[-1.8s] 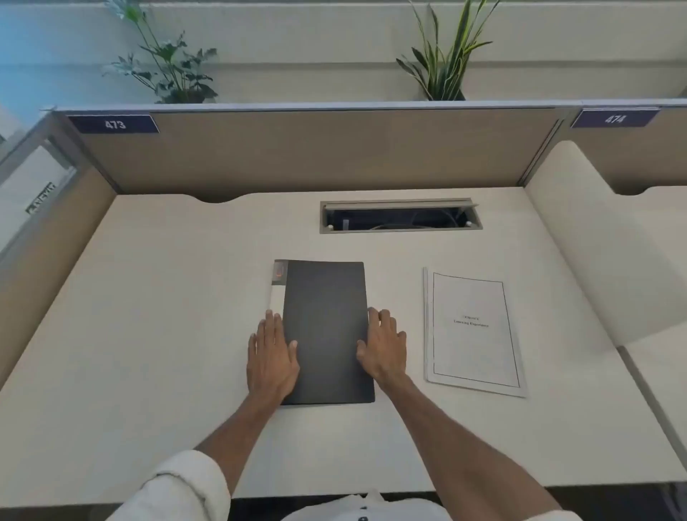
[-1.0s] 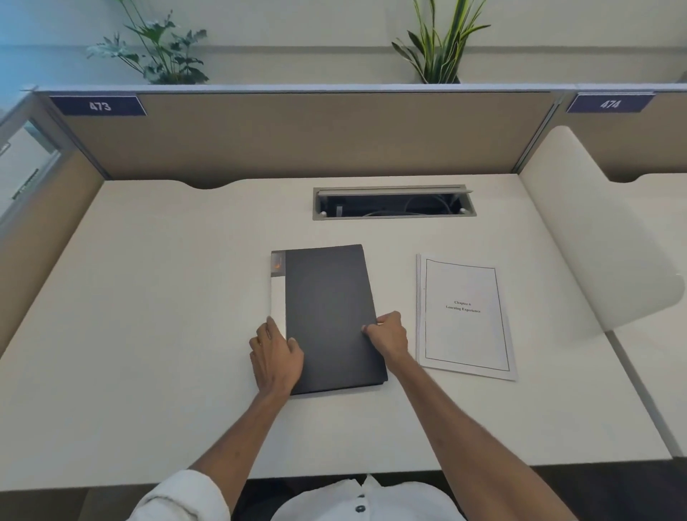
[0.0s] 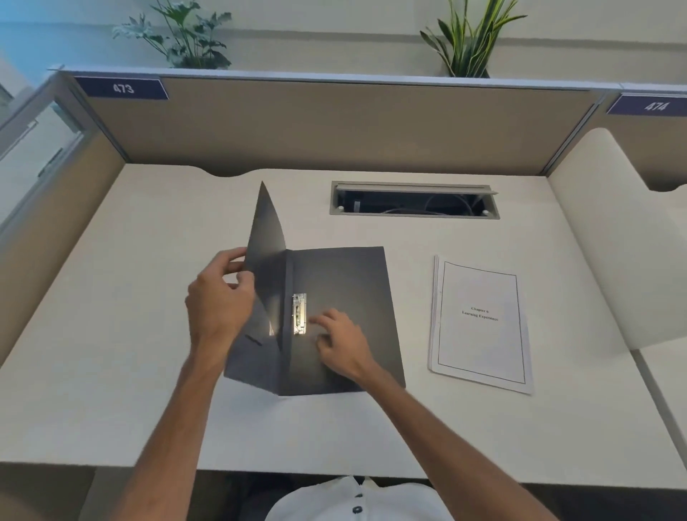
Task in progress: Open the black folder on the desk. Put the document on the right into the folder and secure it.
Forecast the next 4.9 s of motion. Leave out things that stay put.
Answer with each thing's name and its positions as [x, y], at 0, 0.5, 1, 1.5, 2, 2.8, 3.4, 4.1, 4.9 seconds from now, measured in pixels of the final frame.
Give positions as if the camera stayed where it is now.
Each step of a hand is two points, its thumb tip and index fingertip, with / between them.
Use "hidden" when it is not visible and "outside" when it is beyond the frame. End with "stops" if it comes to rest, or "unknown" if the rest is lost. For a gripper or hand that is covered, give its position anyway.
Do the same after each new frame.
black folder: [311, 317] [289, 320] [293, 319] [291, 317] [294, 320] [294, 320] [290, 319] [294, 319] [292, 313]
left hand: [243, 273]/[244, 251] [189, 316]/[167, 289] [217, 324]/[195, 309] [285, 312]/[275, 282] [304, 323]/[291, 290] [301, 318]/[306, 299] [297, 282]/[304, 280] [310, 286]/[310, 267] [435, 310]/[425, 297]
right hand: [317, 336]/[310, 320] [335, 345]/[342, 312] [338, 341]/[344, 310] [338, 322]/[344, 292] [339, 320]/[346, 292] [339, 321]/[346, 292] [339, 320]/[346, 292] [340, 319]/[347, 291] [505, 333]/[520, 317]

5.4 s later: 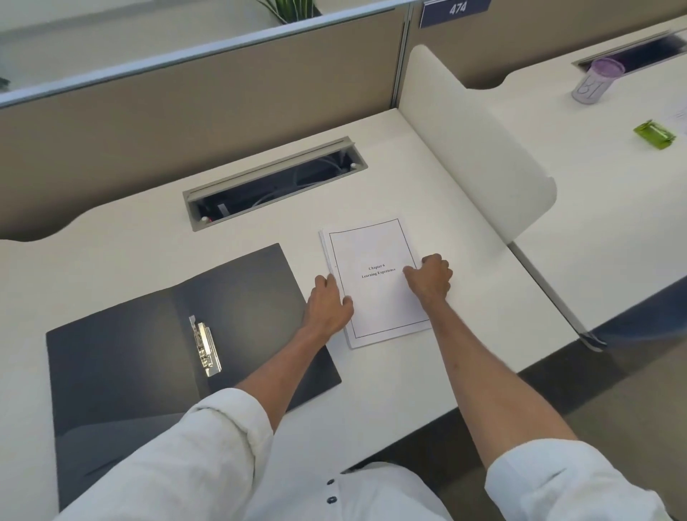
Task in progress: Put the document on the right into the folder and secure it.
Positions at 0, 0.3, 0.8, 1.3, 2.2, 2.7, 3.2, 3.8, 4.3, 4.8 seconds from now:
black folder: [189, 357] [189, 357] [189, 357] [189, 357] [194, 368] [193, 368] [190, 370] [188, 369] [187, 370] [184, 372]
white printed document: [376, 280] [377, 277] [355, 259] [274, 300] [268, 324] [262, 325] [257, 327] [255, 331] stops
left hand: [344, 297]/[332, 293] [343, 298]/[332, 294] [303, 284]/[297, 269] [218, 335]/[218, 318] [185, 353]/[185, 329] [181, 369]/[182, 346] [190, 386]/[188, 371] [208, 393]/[210, 387] [212, 396]/[216, 394] [232, 398]/[197, 373]
right hand: [412, 270]/[426, 265] [417, 274]/[416, 271] [393, 256]/[394, 252] [311, 289]/[313, 284] [306, 316]/[306, 310] [300, 320]/[298, 309] [293, 320]/[293, 314] [290, 312]/[301, 302] [291, 311]/[297, 299] [286, 298]/[293, 289]

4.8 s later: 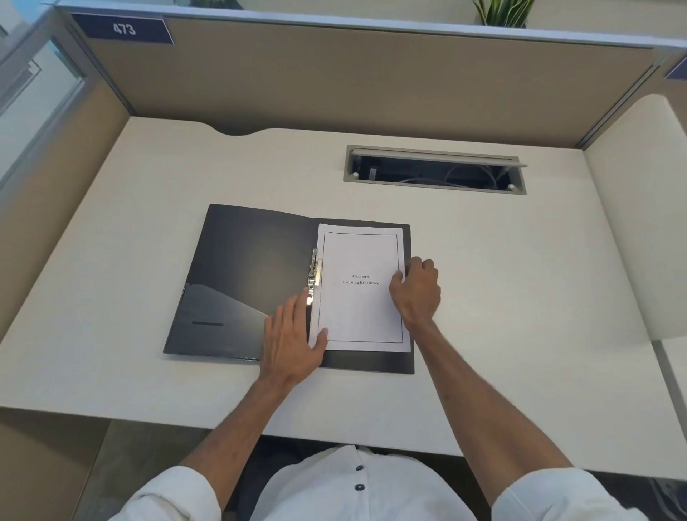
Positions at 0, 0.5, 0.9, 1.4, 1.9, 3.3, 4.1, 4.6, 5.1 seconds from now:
left hand: [324, 330]/[306, 294] [343, 353]/[331, 295] [340, 347]/[325, 294] [340, 348]/[328, 298] [342, 345]/[325, 296] [310, 326]/[311, 317] [313, 327]/[310, 316] [301, 300]/[296, 285] [306, 277]/[301, 252]
right hand: [403, 273]/[411, 269] [371, 235]/[362, 223] [372, 235]/[365, 228] [366, 235]/[353, 224] [362, 234]/[349, 218] [418, 308]/[410, 300] [418, 312]/[412, 307] [370, 296]/[371, 266] [353, 299]/[351, 269]

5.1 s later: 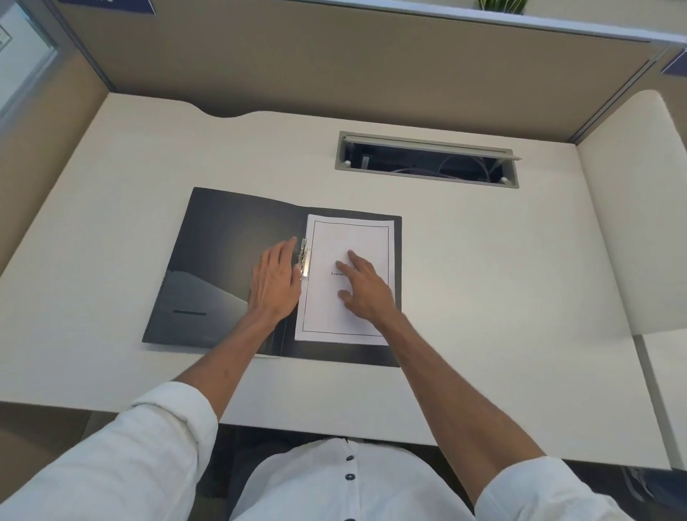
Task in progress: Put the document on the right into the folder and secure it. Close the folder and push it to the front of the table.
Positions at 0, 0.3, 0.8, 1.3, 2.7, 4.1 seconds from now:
black folder: [286, 276] [286, 275] [284, 274] [285, 276] [285, 277] [339, 282]
white printed document: [347, 278] [346, 277] [346, 278] [346, 279] [346, 278] [361, 281]
left hand: [295, 267]/[290, 241] [293, 260]/[304, 231] [297, 248]/[305, 235] [296, 274]/[295, 271] [262, 281]/[252, 254] [320, 234]/[317, 196]
right hand: [343, 290]/[341, 259] [342, 290]/[341, 259] [341, 291]/[340, 260] [342, 290]/[341, 260] [341, 287]/[340, 257] [337, 215]/[322, 216]

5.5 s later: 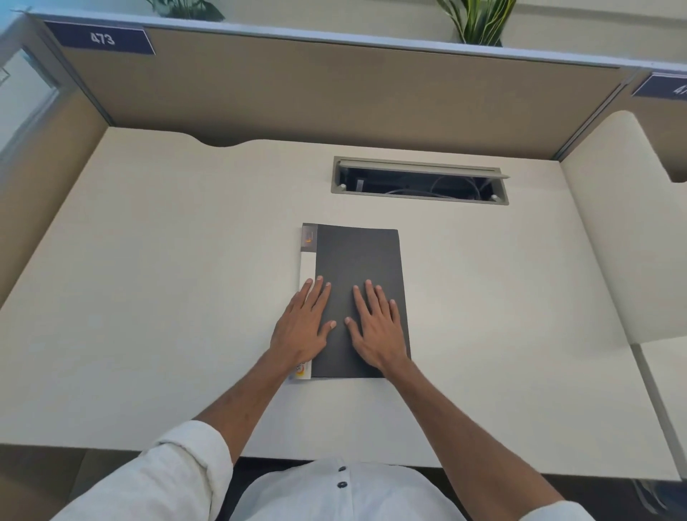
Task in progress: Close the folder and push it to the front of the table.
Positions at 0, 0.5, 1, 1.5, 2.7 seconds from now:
black folder: [350, 302] [306, 277] [279, 244] [280, 209] [286, 189]
left hand: [333, 317]/[324, 280] [283, 294]/[278, 260] [260, 260]/[252, 232] [259, 222]/[255, 195] [266, 198]/[263, 173]
right hand: [350, 315]/[359, 283] [300, 290]/[317, 254] [274, 256]/[290, 225] [282, 217]/[291, 193] [286, 197]/[297, 175]

